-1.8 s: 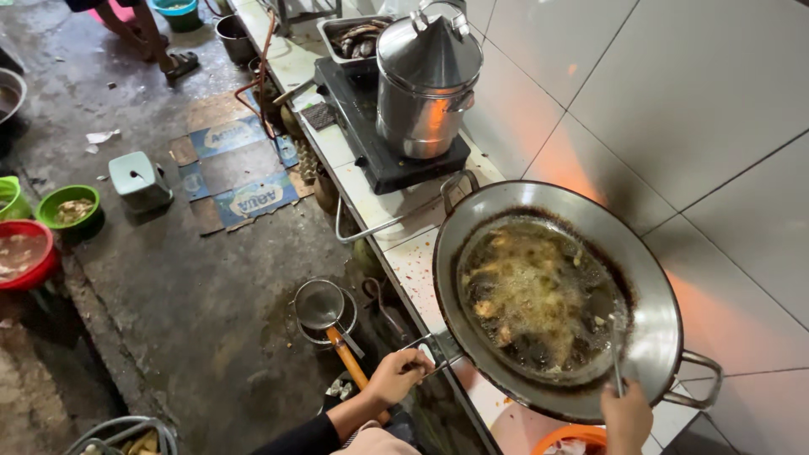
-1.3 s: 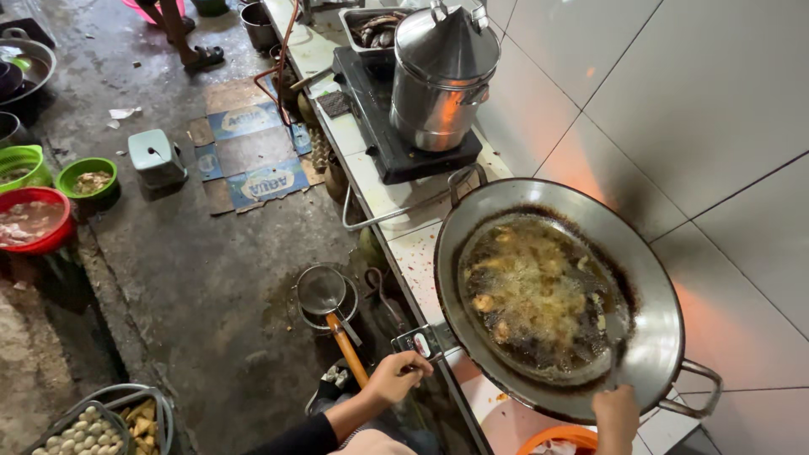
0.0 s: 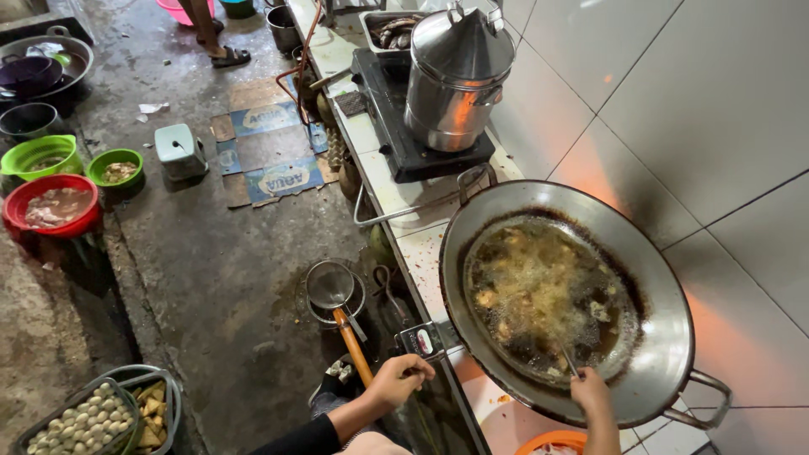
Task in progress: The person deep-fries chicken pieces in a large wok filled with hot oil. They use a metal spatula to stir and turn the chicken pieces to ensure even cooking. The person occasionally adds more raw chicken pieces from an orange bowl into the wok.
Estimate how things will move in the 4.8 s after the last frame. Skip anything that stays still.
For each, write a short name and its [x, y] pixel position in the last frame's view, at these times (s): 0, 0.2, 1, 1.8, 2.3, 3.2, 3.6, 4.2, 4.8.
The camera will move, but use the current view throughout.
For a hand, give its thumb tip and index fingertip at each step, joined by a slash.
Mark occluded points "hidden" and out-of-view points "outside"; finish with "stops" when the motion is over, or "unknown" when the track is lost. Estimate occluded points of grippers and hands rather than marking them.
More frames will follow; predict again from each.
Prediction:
long-handled metal spatula: [568, 358] [558, 358] [540, 363] [543, 367] [542, 370] [492, 358] [486, 346] [481, 343] [512, 325]
left hand: [422, 375]/[430, 374] [423, 375]/[431, 372] [420, 385]/[429, 382] [431, 379]/[440, 379] [424, 338]/[430, 343] [406, 335]/[408, 341] [400, 339]/[405, 346] [401, 344]/[404, 351] [399, 337]/[403, 344]
right hand: [569, 369]/[575, 365] [561, 368]/[566, 363] [547, 382]/[548, 377] [552, 398]/[558, 394] [530, 413]/[537, 408] [477, 370]/[479, 376] [475, 357]/[481, 360] [469, 357]/[475, 359] [478, 354]/[493, 353]

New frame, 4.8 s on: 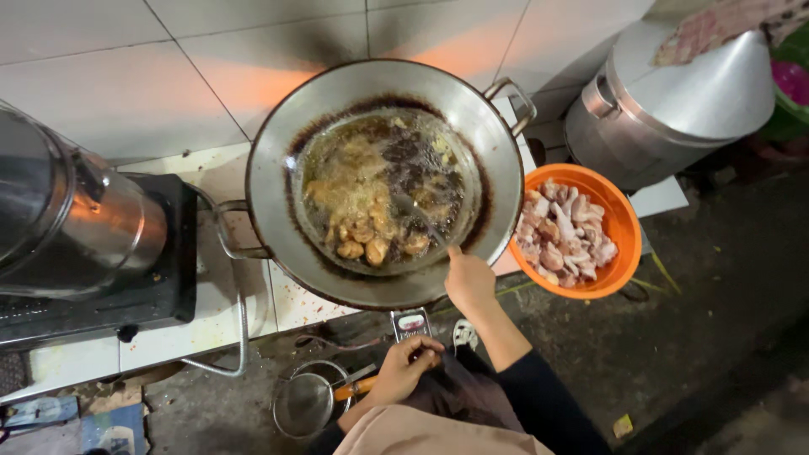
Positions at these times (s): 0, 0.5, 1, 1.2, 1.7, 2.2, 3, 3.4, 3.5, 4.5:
long-handled metal spatula: [427, 225] [397, 278] [383, 270] [389, 260] [416, 248] [457, 248] [459, 233] [434, 232] [418, 237] [412, 221]
left hand: [431, 355]/[439, 350] [413, 358]/[422, 352] [412, 358]/[420, 352] [410, 358]/[418, 351] [411, 356]/[418, 352] [430, 360]/[437, 356] [450, 335]/[454, 332] [447, 331]/[453, 329] [444, 330]/[450, 329] [439, 331]/[444, 331]
right hand: [454, 268]/[452, 251] [444, 315]/[434, 295] [429, 305]/[414, 285] [433, 296]/[418, 272] [453, 282]/[444, 260] [487, 308]/[488, 290] [493, 293]/[491, 277] [474, 272]/[470, 255] [462, 272]/[456, 257] [453, 251]/[447, 239]

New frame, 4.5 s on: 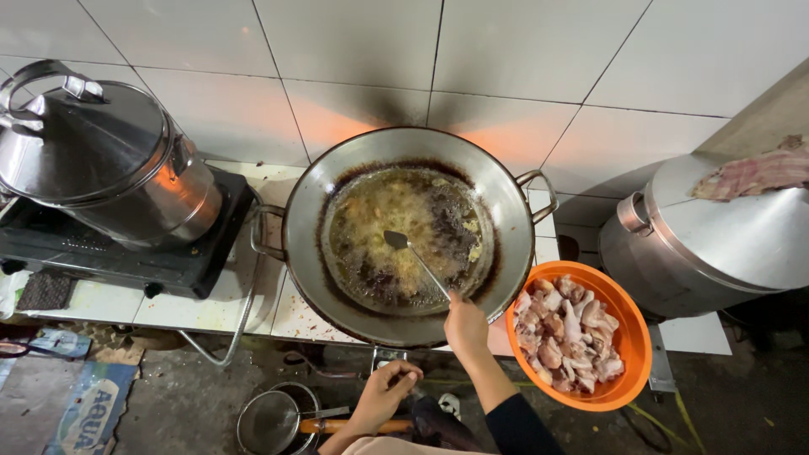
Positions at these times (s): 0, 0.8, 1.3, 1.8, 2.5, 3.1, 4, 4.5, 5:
long-handled metal spatula: [425, 267] [443, 261] [439, 253] [437, 262] [470, 285] [467, 301] [452, 308] [418, 318] [443, 293]
left hand: [414, 375]/[419, 377] [411, 374]/[417, 374] [409, 371]/[414, 373] [409, 370]/[415, 371] [417, 378]/[423, 380] [418, 387]/[423, 386] [410, 394]/[415, 393] [429, 388]/[439, 389] [464, 355]/[472, 361]
right hand: [453, 306]/[451, 294] [464, 293]/[465, 284] [462, 287]/[463, 278] [467, 297]/[466, 284] [496, 335]/[496, 317] [500, 350]/[500, 334] [481, 362]/[483, 348] [443, 389]/[451, 364] [503, 361]/[496, 355]

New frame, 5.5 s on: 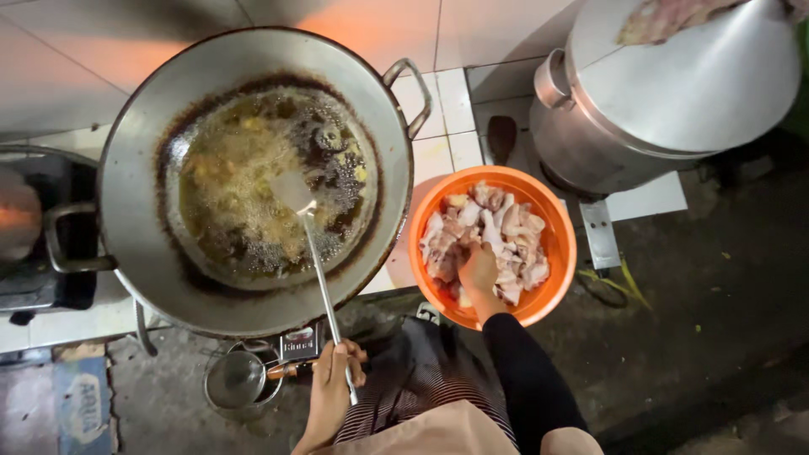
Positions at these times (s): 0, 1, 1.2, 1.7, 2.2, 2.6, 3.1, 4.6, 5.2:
long-handled metal spatula: [320, 276] [344, 274] [346, 271] [341, 275] [338, 276] [345, 274] [345, 269] [346, 245] [359, 252]
left hand: [339, 347]/[356, 354] [354, 346]/[366, 352] [356, 345]/[367, 351] [352, 351]/[365, 360] [350, 352]/[363, 360] [355, 349]/[368, 357] [356, 344]/[368, 352] [363, 329]/[370, 328] [311, 351]/[322, 347]
right hand: [461, 256]/[467, 248] [485, 262]/[493, 261] [496, 261]/[508, 251] [419, 257]/[414, 245] [413, 244]/[414, 239] [426, 241]/[430, 238] [457, 254]/[459, 251] [366, 344]/[357, 343] [385, 329]/[389, 313]

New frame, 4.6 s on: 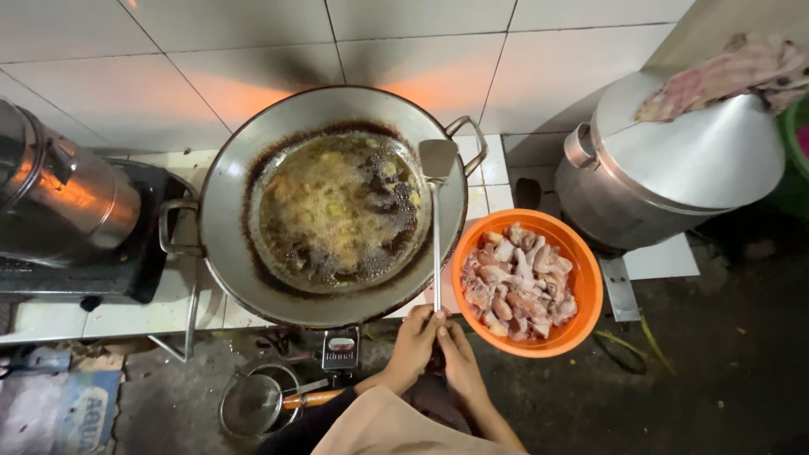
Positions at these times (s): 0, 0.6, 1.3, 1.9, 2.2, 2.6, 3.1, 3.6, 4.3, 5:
long-handled metal spatula: [436, 238] [440, 249] [436, 215] [429, 246] [406, 248] [391, 246] [389, 235] [401, 217] [395, 196] [354, 164]
left hand: [440, 315]/[444, 317] [385, 330]/[395, 329] [336, 331]/[346, 329] [336, 332]/[345, 330] [339, 330]/[350, 333] [337, 332]/[347, 330] [337, 333]/[347, 332] [338, 333]/[349, 331] [341, 332]/[351, 332] [339, 332]/[345, 330]
right hand: [442, 328]/[432, 328] [454, 322]/[457, 310] [456, 252]/[459, 243] [447, 253]/[449, 253] [431, 254]/[430, 251] [399, 251]/[407, 256] [390, 237]/[393, 242] [422, 227]/[427, 234] [416, 222]/[423, 236] [373, 184]/[378, 181]

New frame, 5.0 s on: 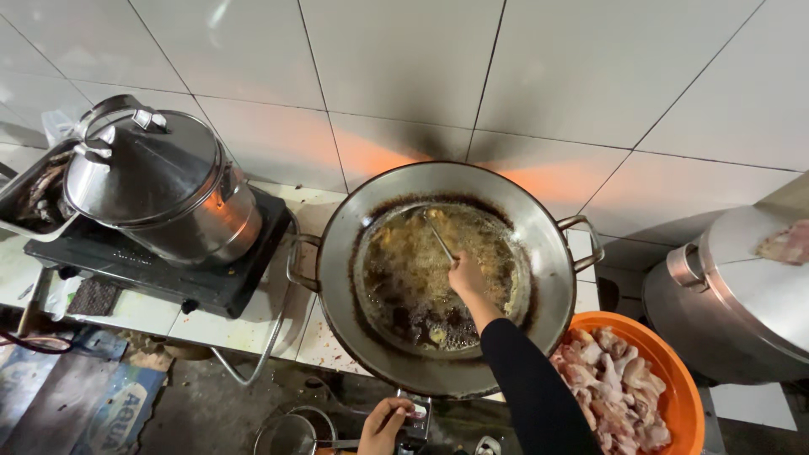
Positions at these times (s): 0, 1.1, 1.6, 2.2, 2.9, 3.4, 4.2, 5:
long-handled metal spatula: [440, 240] [470, 283] [449, 306] [441, 301] [459, 339] [481, 321] [536, 295] [533, 287]
left hand: [402, 406]/[408, 405] [416, 407]/[425, 407] [419, 410]/[428, 411] [420, 415]/[427, 414] [425, 419]/[433, 417] [426, 420]/[434, 419] [435, 423]/[443, 425] [429, 423]/[436, 421]
right hand: [456, 263]/[458, 260] [492, 297]/[492, 296] [484, 325]/[485, 324] [472, 325]/[472, 325] [489, 355]/[492, 352] [507, 346]/[510, 342] [563, 317]/[563, 307] [563, 310]/[557, 300]

